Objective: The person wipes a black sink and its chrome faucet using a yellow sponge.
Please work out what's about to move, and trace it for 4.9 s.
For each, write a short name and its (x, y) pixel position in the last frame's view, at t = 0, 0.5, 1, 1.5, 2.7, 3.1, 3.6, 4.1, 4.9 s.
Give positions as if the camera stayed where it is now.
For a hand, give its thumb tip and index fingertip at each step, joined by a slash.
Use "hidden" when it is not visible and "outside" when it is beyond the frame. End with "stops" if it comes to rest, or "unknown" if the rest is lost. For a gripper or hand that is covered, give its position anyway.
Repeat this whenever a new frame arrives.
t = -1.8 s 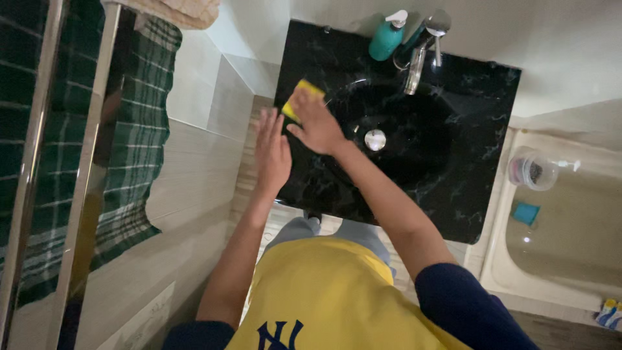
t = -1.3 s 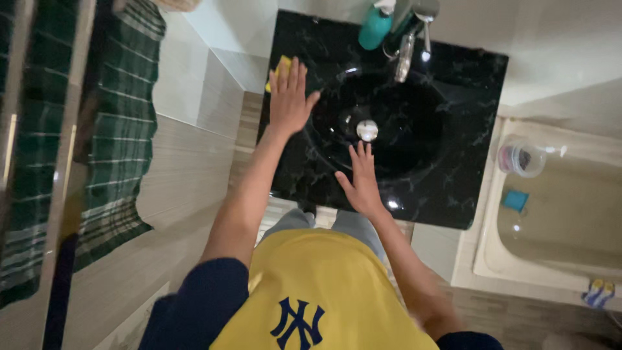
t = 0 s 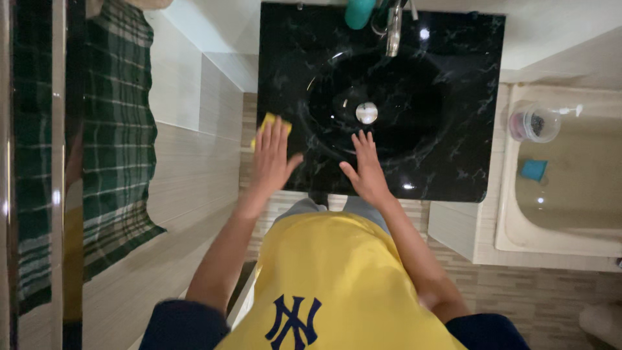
yellow sponge: (271, 133) (302, 160) (299, 136) (272, 148) (345, 159) (306, 177) (324, 137) (395, 137) (335, 130)
left hand: (303, 157)/(283, 123) (327, 193)/(315, 154) (329, 168)/(314, 130) (304, 172)/(284, 139) (341, 161)/(338, 136) (304, 141)/(301, 126) (307, 141)/(307, 125) (306, 131)/(300, 108) (304, 123)/(309, 103)
right hand: (341, 164)/(355, 135) (343, 168)/(357, 139) (343, 172)/(356, 142) (347, 171)/(363, 144) (345, 181)/(350, 155) (307, 212)/(306, 174) (310, 158)/(323, 130) (368, 153)/(381, 141) (329, 159)/(331, 129)

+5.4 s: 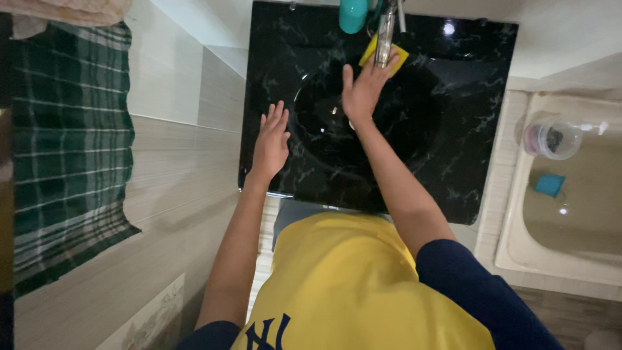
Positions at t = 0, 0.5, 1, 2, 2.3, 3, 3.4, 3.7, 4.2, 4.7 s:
yellow sponge: (383, 56) (337, 93) (318, 121) (333, 95) (318, 121) (336, 64) (288, 71) (286, 36) (283, 16) (278, 24)
left hand: (286, 133)/(287, 109) (286, 134)/(287, 112) (289, 133)/(288, 111) (290, 135)/(289, 110) (289, 134)/(286, 108) (289, 131)/(284, 104) (286, 127)/(280, 101) (279, 119)/(272, 97) (261, 108)/(251, 87) (260, 107)/(248, 86)
right hand: (347, 66)/(383, 47) (317, 126)/(330, 91) (304, 145)/(313, 118) (302, 115)/(324, 89) (305, 144)/(315, 116) (309, 97)/(327, 61) (282, 100)/(283, 69) (269, 67)/(277, 35) (264, 55)/(275, 17) (262, 63)/(269, 26)

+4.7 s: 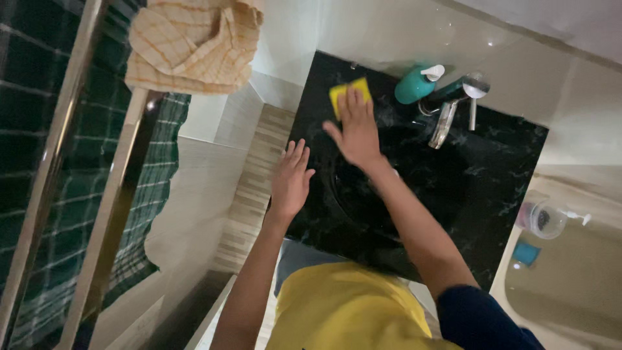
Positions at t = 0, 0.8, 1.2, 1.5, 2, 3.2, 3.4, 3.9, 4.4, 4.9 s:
yellow sponge: (351, 98) (316, 87) (393, 129) (495, 131) (518, 144) (540, 176) (516, 165) (523, 180) (555, 160) (560, 150)
left hand: (312, 170)/(307, 148) (313, 167)/(308, 145) (312, 165)/(306, 141) (314, 163)/(307, 140) (312, 163)/(305, 141) (432, 166)/(455, 149) (472, 188)/(503, 174) (503, 212)/(530, 191) (548, 192)/(564, 166) (554, 179)/(567, 158)
right hand: (324, 127)/(340, 96) (298, 120)/(308, 85) (366, 158)/(389, 125) (454, 132)/(492, 121) (474, 146)/(514, 135) (493, 176)/(536, 168) (507, 181)/(525, 160) (515, 214)/(541, 201) (518, 220)/(543, 206) (513, 223)/(543, 208)

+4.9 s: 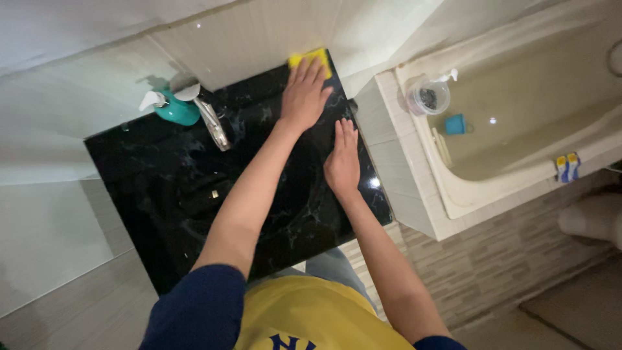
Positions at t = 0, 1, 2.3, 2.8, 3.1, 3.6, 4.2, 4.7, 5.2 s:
yellow sponge: (310, 66) (269, 118) (282, 133) (317, 129) (290, 92) (326, 117) (338, 100) (344, 142) (327, 158)
left hand: (330, 89)/(323, 66) (301, 138)/(279, 113) (310, 165)/(290, 131) (338, 157)/(330, 127) (317, 122)/(302, 91) (309, 135)/(290, 104) (293, 129)/(279, 105) (288, 129)/(278, 108) (289, 136)/(277, 115)
right hand: (337, 149)/(340, 120) (337, 149)/(341, 122) (338, 150)/(341, 123) (342, 147)/(350, 121) (345, 150)/(350, 124) (308, 135)/(328, 106) (307, 116)/(331, 82) (316, 166)/(334, 129) (301, 181)/(318, 144)

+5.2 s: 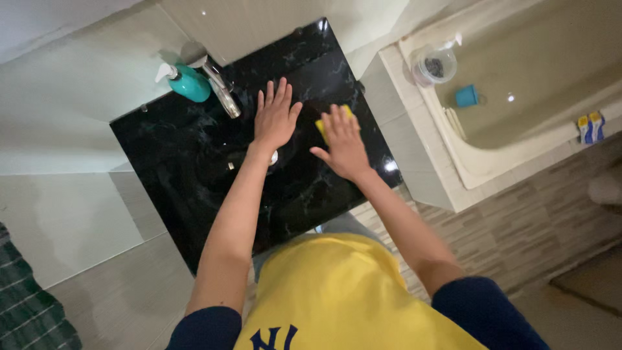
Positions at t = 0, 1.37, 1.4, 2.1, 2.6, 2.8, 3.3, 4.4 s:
yellow sponge: (336, 123) (360, 157) (363, 149) (363, 128) (355, 165) (344, 151) (358, 160) (337, 196)
left hand: (299, 104)/(287, 85) (299, 113)/(289, 94) (299, 113)/(289, 94) (319, 137)/(308, 118) (297, 178)/(294, 169) (300, 195)/(295, 182) (287, 215)/(280, 194) (279, 215)/(280, 201)
right hand: (312, 148)/(327, 111) (331, 179)/(348, 143) (333, 173)/(351, 138) (332, 150)/(355, 115) (332, 194)/(344, 156) (318, 176)/(335, 140) (327, 170)/(352, 145) (313, 219)/(330, 186)

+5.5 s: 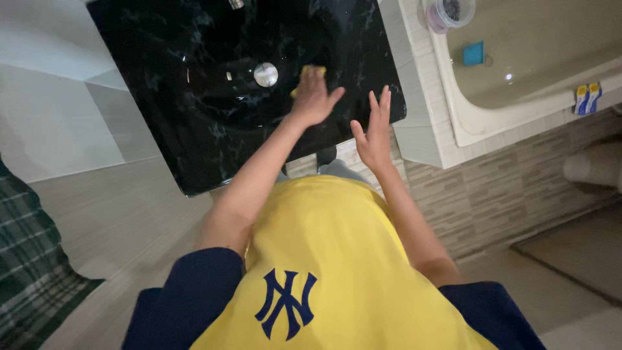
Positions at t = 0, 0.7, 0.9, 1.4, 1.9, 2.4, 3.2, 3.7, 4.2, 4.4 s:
yellow sponge: (309, 83) (316, 96) (328, 132) (292, 118) (231, 137) (226, 166) (186, 167) (176, 193) (205, 177) (157, 161)
left hand: (344, 93)/(320, 68) (341, 125)/(327, 86) (336, 171)/(344, 134) (322, 150)/(308, 114) (266, 164)/(247, 133) (257, 194)/(241, 162) (229, 177)/(197, 157) (220, 196)/(184, 179) (246, 194)/(218, 167) (206, 166)/(167, 149)
right hand: (353, 123)/(373, 93) (348, 120)/(367, 89) (344, 122)/(361, 89) (325, 124)/(340, 89) (309, 127)/(321, 90) (298, 130)/(307, 93) (248, 167)/(226, 139) (230, 158)/(207, 143) (247, 137)/(223, 121) (249, 135)/(228, 119)

